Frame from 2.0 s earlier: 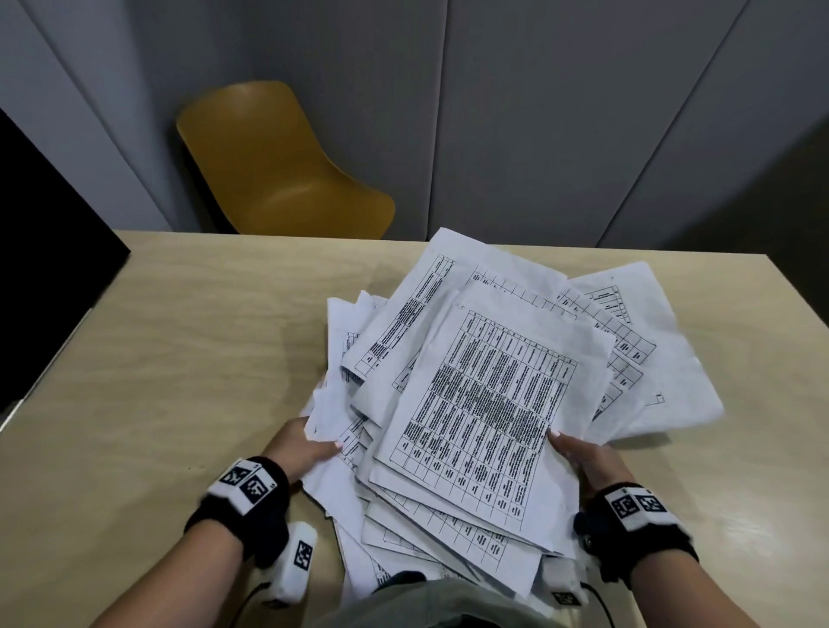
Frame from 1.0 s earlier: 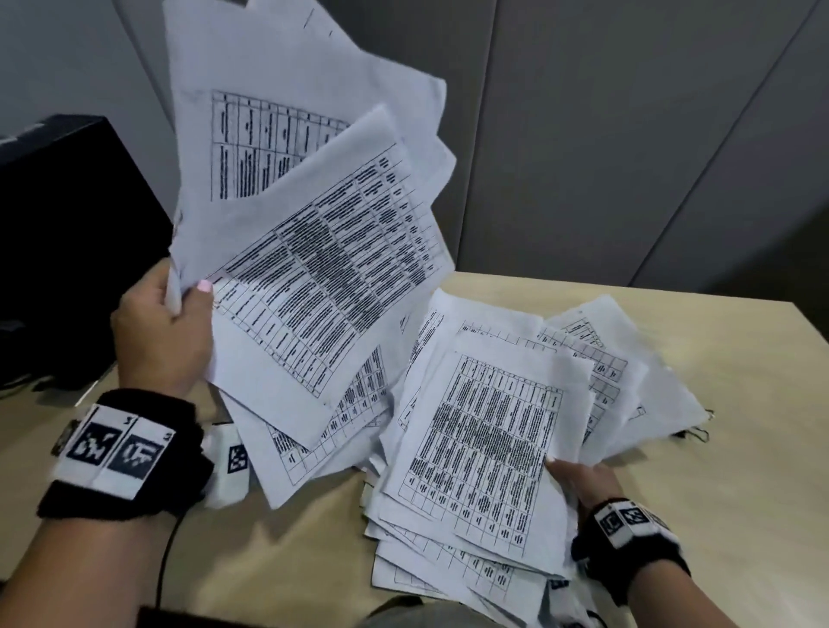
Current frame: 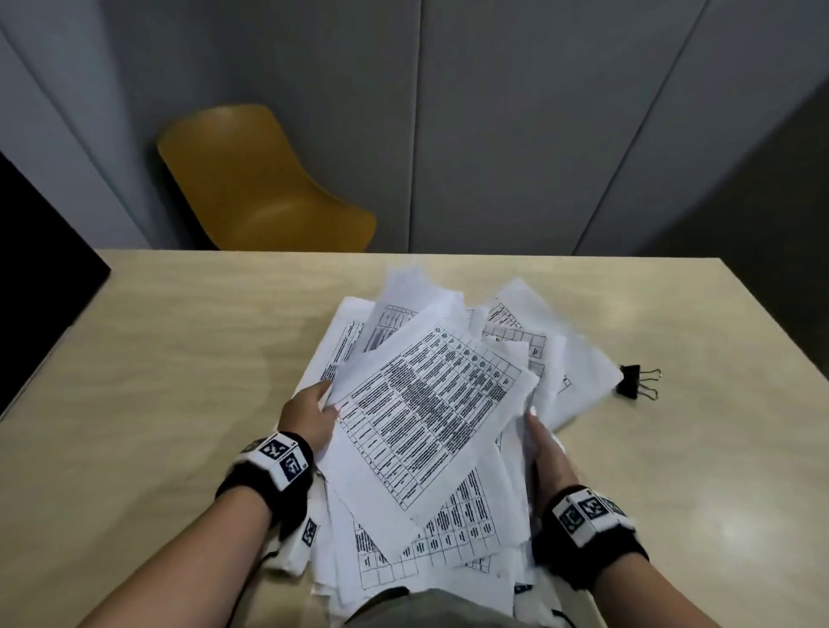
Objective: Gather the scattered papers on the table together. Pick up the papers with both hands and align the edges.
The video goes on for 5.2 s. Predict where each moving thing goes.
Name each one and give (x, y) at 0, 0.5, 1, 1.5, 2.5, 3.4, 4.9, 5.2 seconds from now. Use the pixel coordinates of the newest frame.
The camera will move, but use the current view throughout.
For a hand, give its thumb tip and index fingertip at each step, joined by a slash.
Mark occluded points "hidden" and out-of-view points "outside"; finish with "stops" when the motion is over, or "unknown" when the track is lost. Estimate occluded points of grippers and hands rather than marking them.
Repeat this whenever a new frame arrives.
stack of printed white papers: (434, 427) (460, 411) (428, 440) (414, 443) (437, 264) (426, 342) (409, 262) (414, 320)
left hand: (336, 405)/(330, 384) (322, 414)/(288, 386) (315, 406)/(338, 420) (313, 452)/(314, 436) (306, 368)/(288, 329) (307, 399)/(305, 346) (308, 337)/(288, 315) (338, 398)/(319, 353)
right hand: (508, 410)/(498, 417) (507, 455)/(520, 460) (490, 461)/(508, 458) (482, 459)/(509, 437) (492, 372)/(504, 349) (524, 381)/(518, 369) (500, 354)/(506, 317) (489, 363)/(484, 318)

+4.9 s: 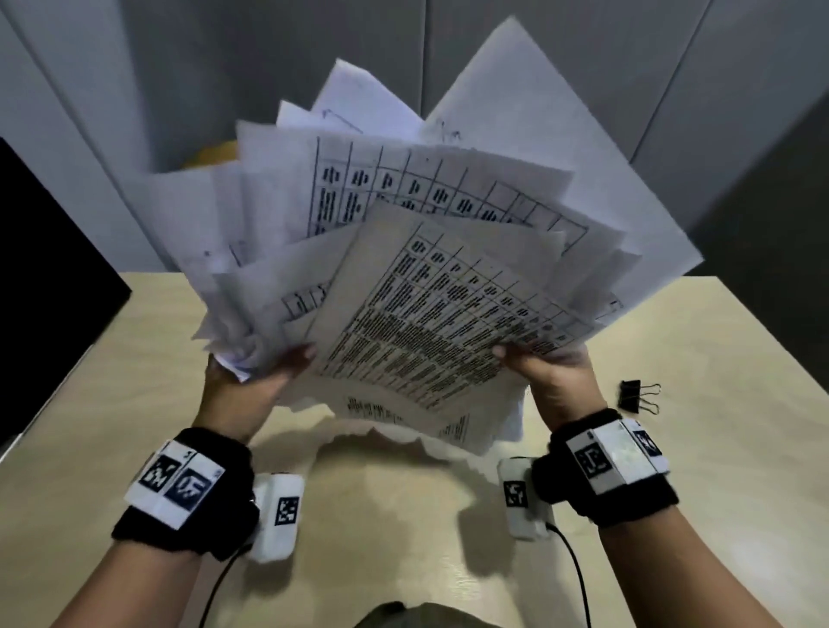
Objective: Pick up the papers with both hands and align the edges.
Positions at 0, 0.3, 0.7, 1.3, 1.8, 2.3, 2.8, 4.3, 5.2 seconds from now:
stack of printed white papers: (414, 278) (419, 333) (415, 332) (414, 331) (403, 355) (382, 357) (390, 314) (408, 343) (404, 350)
left hand: (321, 349)/(305, 327) (349, 406)/(331, 363) (339, 382)/(323, 343) (331, 361)/(321, 329) (324, 357)/(312, 347) (299, 363)/(291, 342) (305, 343)/(305, 333) (326, 369)/(317, 344) (242, 344)/(249, 342)
right hand: (500, 363)/(505, 329) (490, 371)/(485, 331) (488, 374)/(489, 337) (528, 333)/(524, 334) (525, 378)/(504, 383) (527, 320)/(515, 322) (452, 357)/(461, 335) (488, 331)/(506, 306) (478, 373)/(484, 345)

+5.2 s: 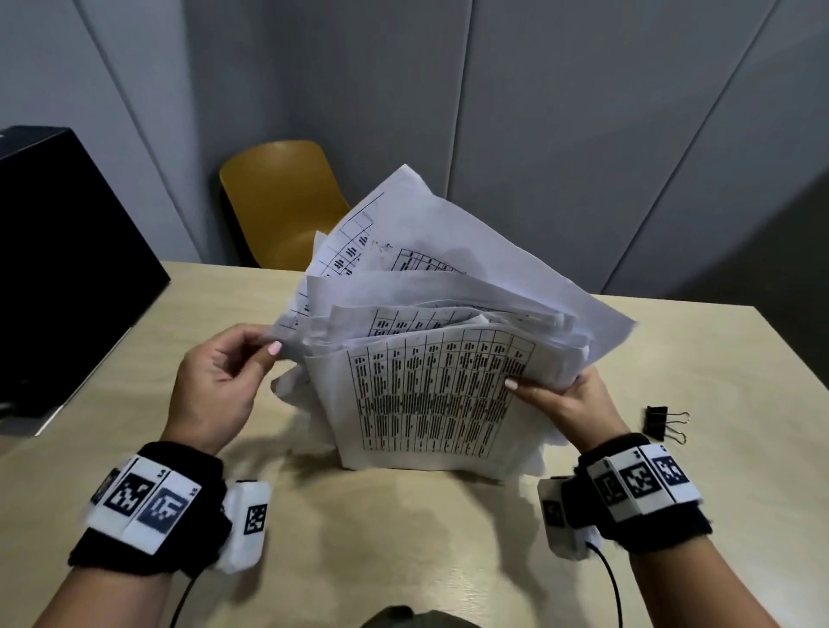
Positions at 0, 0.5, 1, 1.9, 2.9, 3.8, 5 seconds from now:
stack of printed white papers: (434, 356) (442, 357) (445, 356) (473, 363) (476, 369) (478, 375) (479, 366)
left hand: (279, 338)/(287, 337) (338, 283)/(344, 271) (288, 389)/(284, 319) (330, 432)/(334, 417) (364, 368)/(380, 366) (325, 278)/(329, 279) (341, 398)/(266, 271)
right hand: (505, 386)/(513, 358) (510, 394)/(509, 356) (527, 372)/(516, 343) (542, 365)/(548, 353) (552, 368)/(546, 357) (538, 373)/(557, 367) (553, 373)/(566, 364)

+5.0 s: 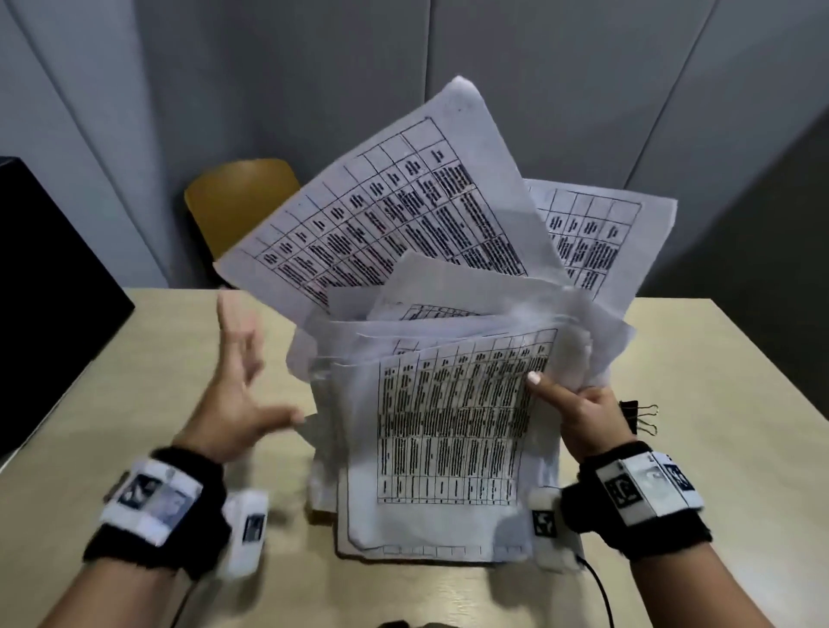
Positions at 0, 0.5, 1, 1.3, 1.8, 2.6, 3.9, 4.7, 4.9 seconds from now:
stack of printed white papers: (451, 375) (451, 368) (438, 382) (423, 308) (401, 390) (390, 398) (408, 408) (403, 359) (388, 332)
left hand: (311, 418)/(230, 294) (351, 417)/(315, 319) (362, 391)/(357, 377) (340, 359)/(349, 341) (326, 380)/(326, 400) (312, 397)/(317, 395) (336, 439)/(317, 421) (333, 393)/(330, 375) (301, 377)/(301, 362)
right hand: (521, 378)/(535, 368) (542, 383)/(527, 371) (508, 377)/(509, 353) (492, 356)/(501, 328) (491, 361)/(501, 337) (510, 352)/(516, 358) (467, 421)/(473, 414) (469, 392)/(471, 379) (459, 405)/(470, 367)

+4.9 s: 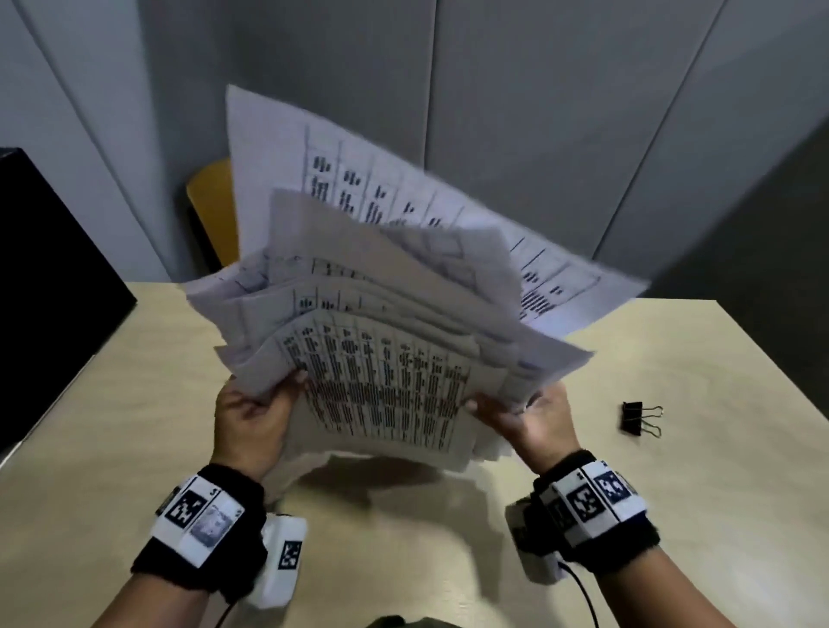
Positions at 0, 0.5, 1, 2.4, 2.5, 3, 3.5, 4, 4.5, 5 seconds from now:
stack of printed white papers: (395, 330) (405, 288) (415, 363) (420, 413) (423, 400) (428, 376) (422, 405) (422, 386) (419, 397) (429, 400)
left hand: (306, 375)/(306, 360) (334, 354)/(325, 328) (356, 398)/(327, 334) (376, 421)/(334, 349) (369, 416)/(337, 358) (361, 369)/(282, 301) (353, 355)/(344, 326) (365, 373)/(357, 355) (321, 332)/(314, 309) (321, 323)/(332, 338)
right hand: (466, 404)/(478, 367) (472, 349)/(467, 353) (473, 396)/(492, 356) (468, 411)/(519, 322) (480, 406)/(524, 329) (498, 373)/(592, 303) (488, 361)/(511, 302) (479, 384)/(489, 380) (481, 361)/(539, 289) (538, 329)/(533, 339)

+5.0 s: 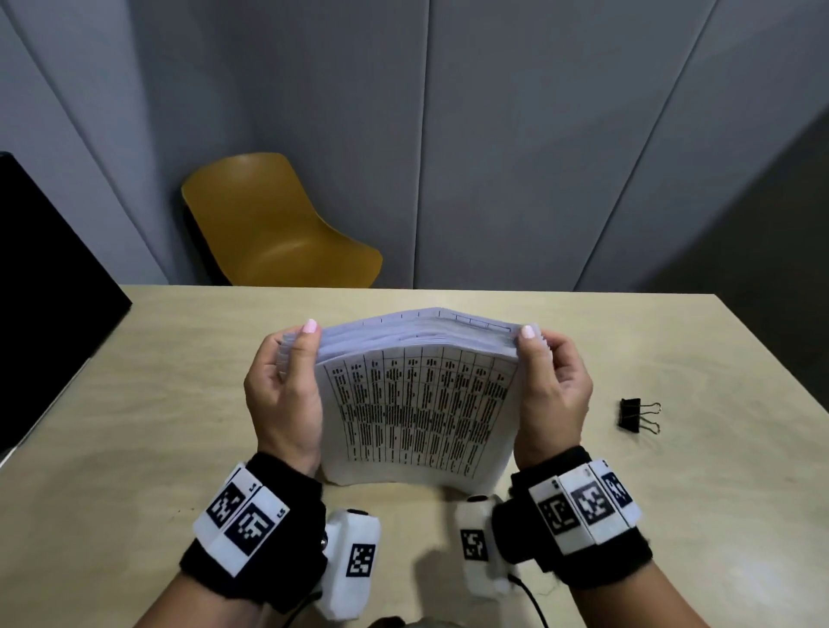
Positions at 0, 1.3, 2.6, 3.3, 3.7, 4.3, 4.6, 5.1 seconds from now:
stack of printed white papers: (417, 401) (418, 394) (414, 396) (363, 343) (414, 393) (405, 410) stops
left hand: (306, 325)/(319, 339) (361, 390)/(338, 343) (363, 409)/(366, 396) (348, 395)/(332, 379) (277, 414)/(289, 372) (312, 414)/(311, 393) (284, 374)/(297, 366) (291, 365)/(298, 369)
right hand: (527, 328)/(523, 338) (480, 378)/(518, 333) (463, 410)/(467, 396) (459, 417)/(472, 393) (506, 408)/(505, 408) (496, 412)/(500, 390) (532, 375)/(525, 359) (530, 374)/(529, 366)

